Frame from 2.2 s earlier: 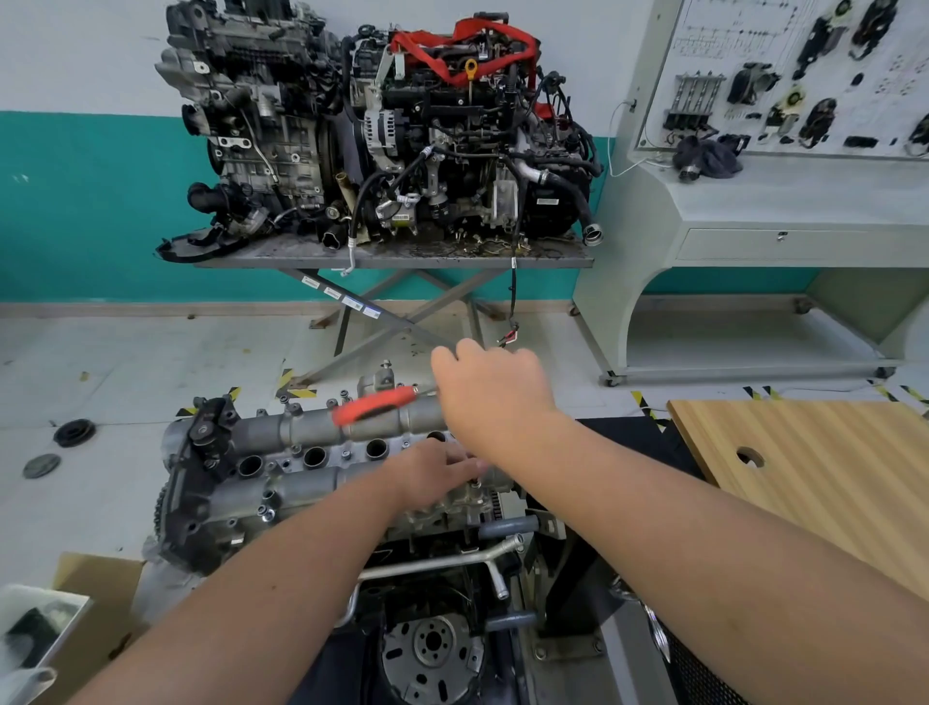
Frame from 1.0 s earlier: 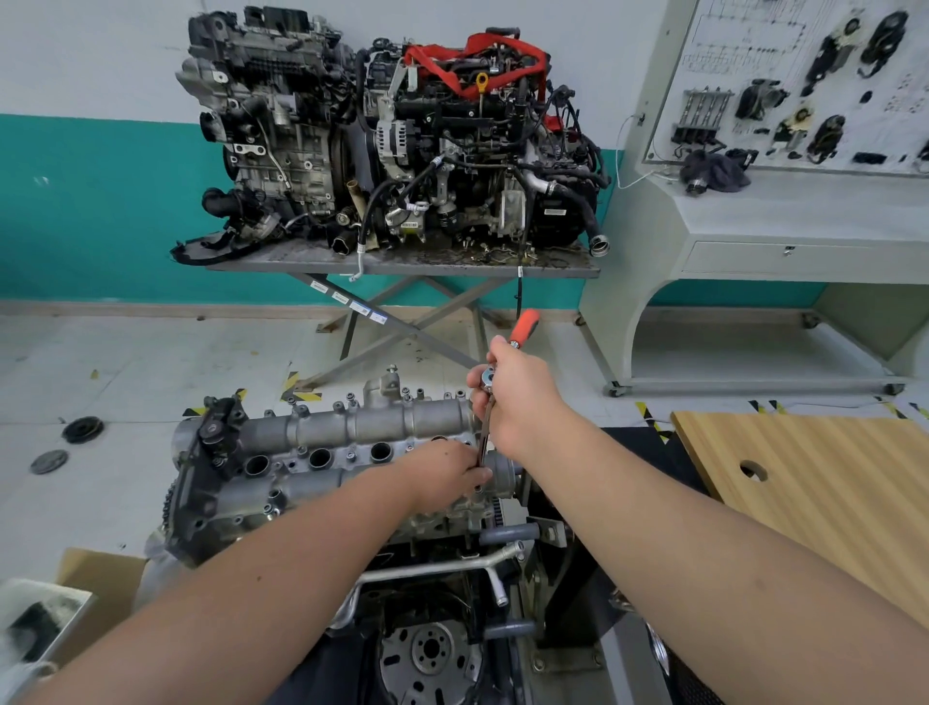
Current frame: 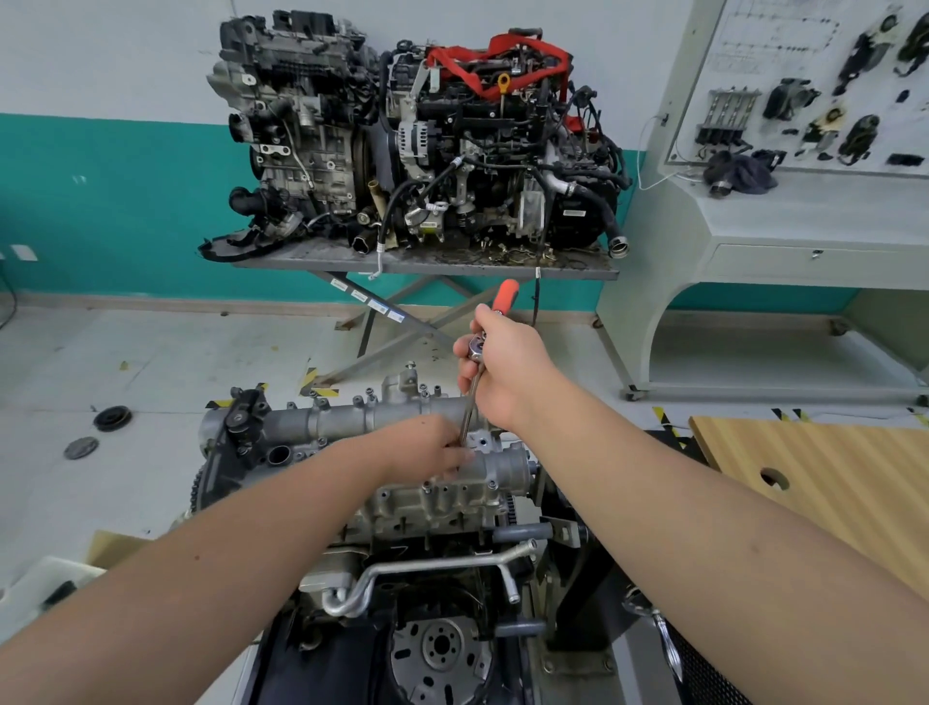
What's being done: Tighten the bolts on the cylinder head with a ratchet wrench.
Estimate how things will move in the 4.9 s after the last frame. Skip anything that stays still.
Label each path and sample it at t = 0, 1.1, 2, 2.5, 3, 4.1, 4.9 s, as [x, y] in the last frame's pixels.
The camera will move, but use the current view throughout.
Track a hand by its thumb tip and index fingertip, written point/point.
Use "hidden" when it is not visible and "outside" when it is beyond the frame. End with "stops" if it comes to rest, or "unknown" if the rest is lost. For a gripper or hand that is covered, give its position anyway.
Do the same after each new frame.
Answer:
ratchet wrench with red handle and extension bar: [498, 310] [451, 323] [429, 330] [473, 315] [496, 326] [538, 409] [536, 339]
left hand: [469, 450]/[445, 471] [440, 465]/[418, 485] [440, 467]/[416, 493] [499, 450]/[474, 479] [513, 459]/[484, 486] [497, 472]/[482, 491] [506, 470]/[483, 490]
right hand: [479, 314]/[471, 331] [428, 330]/[420, 347] [405, 338]/[402, 357] [460, 323]/[451, 342] [481, 333]/[473, 353] [493, 364]/[486, 338] [501, 353]/[496, 354]

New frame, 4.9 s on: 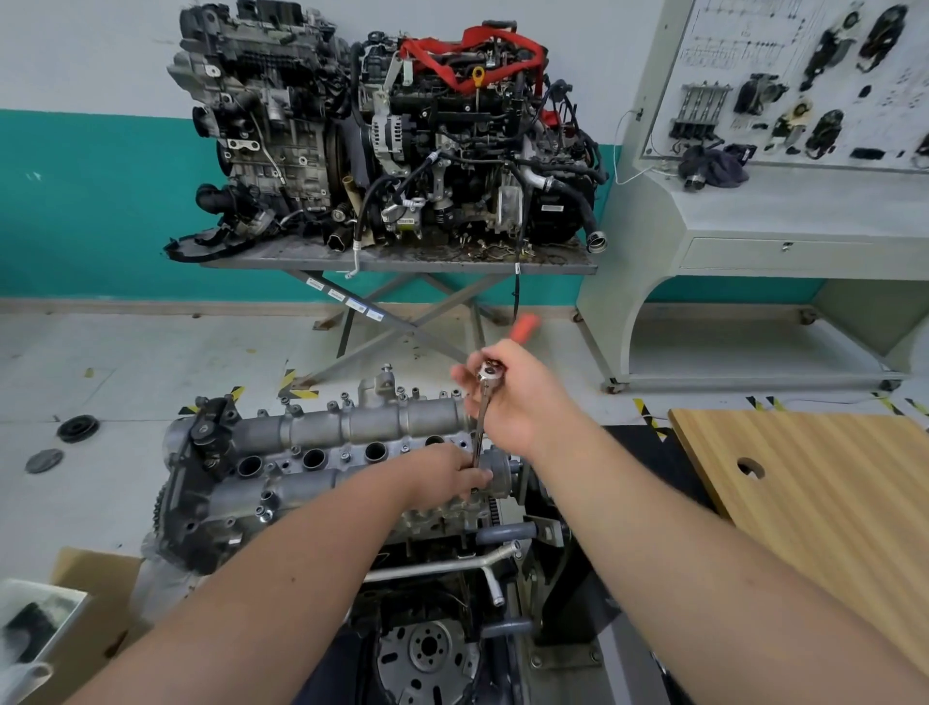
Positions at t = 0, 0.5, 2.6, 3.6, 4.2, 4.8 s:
ratchet wrench with red handle and extension bar: [514, 339] [456, 436] [396, 414] [527, 399] [417, 380] [547, 405]
left hand: [486, 474]/[464, 494] [459, 454]/[462, 445] [459, 476]/[454, 477] [483, 474]/[470, 495] [493, 462]/[479, 489] [486, 467]/[469, 493]
right hand: [478, 355]/[472, 356] [465, 398]/[438, 375] [409, 405]/[429, 367] [473, 357]/[454, 351] [432, 367]/[446, 366] [489, 357]/[472, 345]

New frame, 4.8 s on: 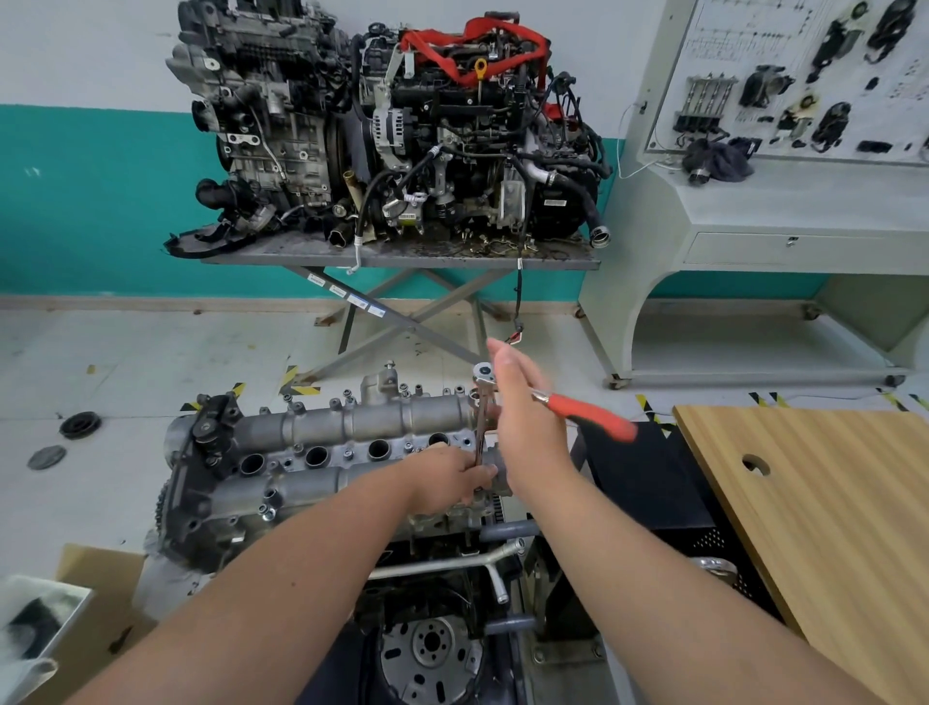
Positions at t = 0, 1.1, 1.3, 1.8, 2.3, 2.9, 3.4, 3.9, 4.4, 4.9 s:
ratchet wrench with red handle and extension bar: [553, 403] [556, 375] [547, 397] [411, 396] [563, 370] [430, 399] [508, 338] [483, 425] [447, 339] [537, 392]
right hand: [495, 354]/[478, 342] [492, 350]/[485, 355] [494, 356]/[496, 319] [425, 380]/[442, 364] [483, 351]/[479, 358] [466, 391]/[458, 355] [470, 358]/[469, 359] [469, 377]/[454, 345] [467, 356]/[469, 369] [486, 349]/[464, 338]

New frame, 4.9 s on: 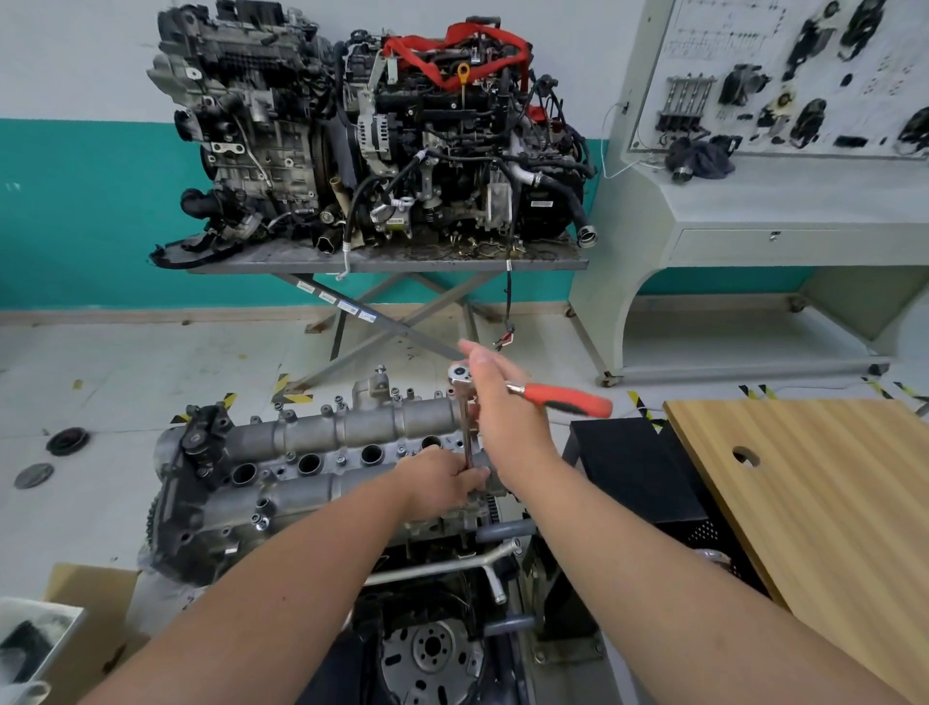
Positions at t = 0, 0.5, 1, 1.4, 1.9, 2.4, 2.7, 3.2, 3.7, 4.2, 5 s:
ratchet wrench with red handle and extension bar: [527, 391] [406, 393] [458, 339] [516, 417] [410, 381] [539, 383] [469, 426] [409, 390] [405, 402] [362, 320] [324, 384]
left hand: [486, 469]/[466, 497] [484, 469]/[470, 490] [486, 468]/[463, 496] [478, 473]/[468, 497] [486, 469]/[462, 496] [486, 469]/[466, 494] [480, 478]/[475, 477] [485, 463]/[466, 493] [480, 463]/[465, 489] [492, 395]/[481, 417] [405, 462]/[391, 495]
right hand: [474, 350]/[452, 340] [418, 387]/[437, 354] [454, 366]/[447, 376] [471, 367]/[457, 341] [431, 375]/[464, 387] [481, 346]/[469, 348] [453, 380]/[439, 353] [434, 380]/[436, 383] [433, 392]/[427, 394] [400, 298]/[399, 298] [357, 374]/[360, 377]

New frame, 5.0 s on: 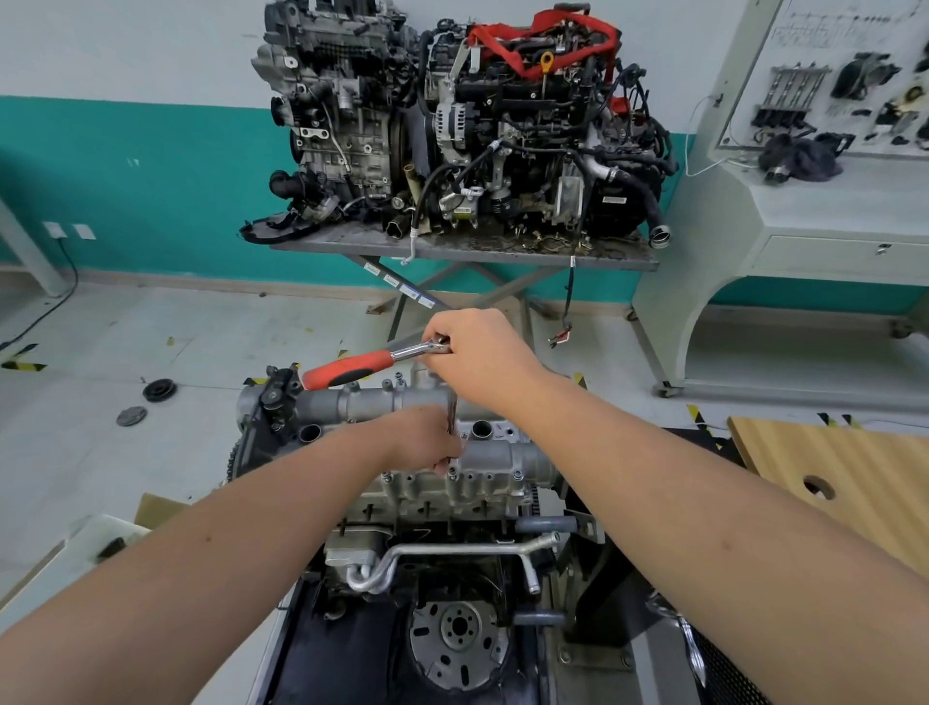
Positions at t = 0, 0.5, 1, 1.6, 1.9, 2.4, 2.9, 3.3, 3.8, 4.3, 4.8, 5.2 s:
ratchet wrench with red handle and extension bar: [390, 358] [385, 370] [404, 331] [485, 390] [472, 397] [519, 379] [515, 405] [525, 399] [531, 389] [532, 358] [486, 315] [452, 312]
left hand: [457, 441]/[441, 471] [460, 452]/[444, 481] [465, 459]/[453, 481] [463, 451]/[450, 465] [455, 460]/[449, 475] [458, 464]/[444, 472] [448, 466]/[442, 483] [430, 471]/[427, 480] [443, 463]/[435, 482] [459, 456]/[453, 486] [467, 444]/[453, 481] [468, 446]/[454, 476]
right hand: [423, 350]/[425, 354] [410, 362]/[419, 362] [420, 369]/[422, 380] [440, 344]/[422, 327] [431, 359]/[412, 346] [453, 356]/[436, 358] [456, 368]/[440, 337] [471, 359]/[431, 346] [457, 368]/[460, 362] [445, 368]/[437, 354] [447, 347]/[448, 335] [449, 342]/[429, 339]

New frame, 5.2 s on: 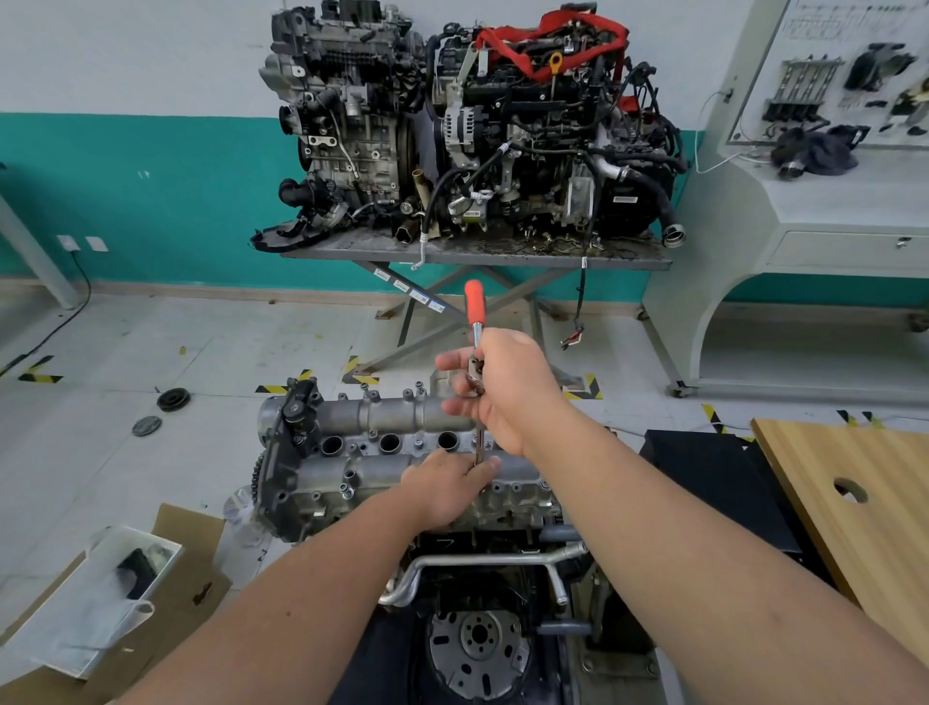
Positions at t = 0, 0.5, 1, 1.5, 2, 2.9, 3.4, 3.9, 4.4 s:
ratchet wrench with red handle and extension bar: [478, 321] [492, 416] [452, 329] [535, 397] [414, 387] [523, 403] [418, 392] [480, 331] [456, 423]
left hand: [495, 456]/[481, 487] [494, 466]/[483, 484] [497, 453]/[484, 478] [487, 465]/[479, 489] [485, 458]/[479, 467] [482, 464]/[465, 487] [473, 464]/[467, 453] [487, 467]/[468, 493] [471, 469]/[471, 468]
right hand: [478, 353]/[457, 351] [466, 373]/[447, 347] [469, 354]/[465, 371] [484, 354]/[467, 327] [428, 389]/[436, 337] [479, 358]/[460, 326] [428, 394]/[437, 350] [461, 355]/[458, 367] [463, 387]/[439, 357]

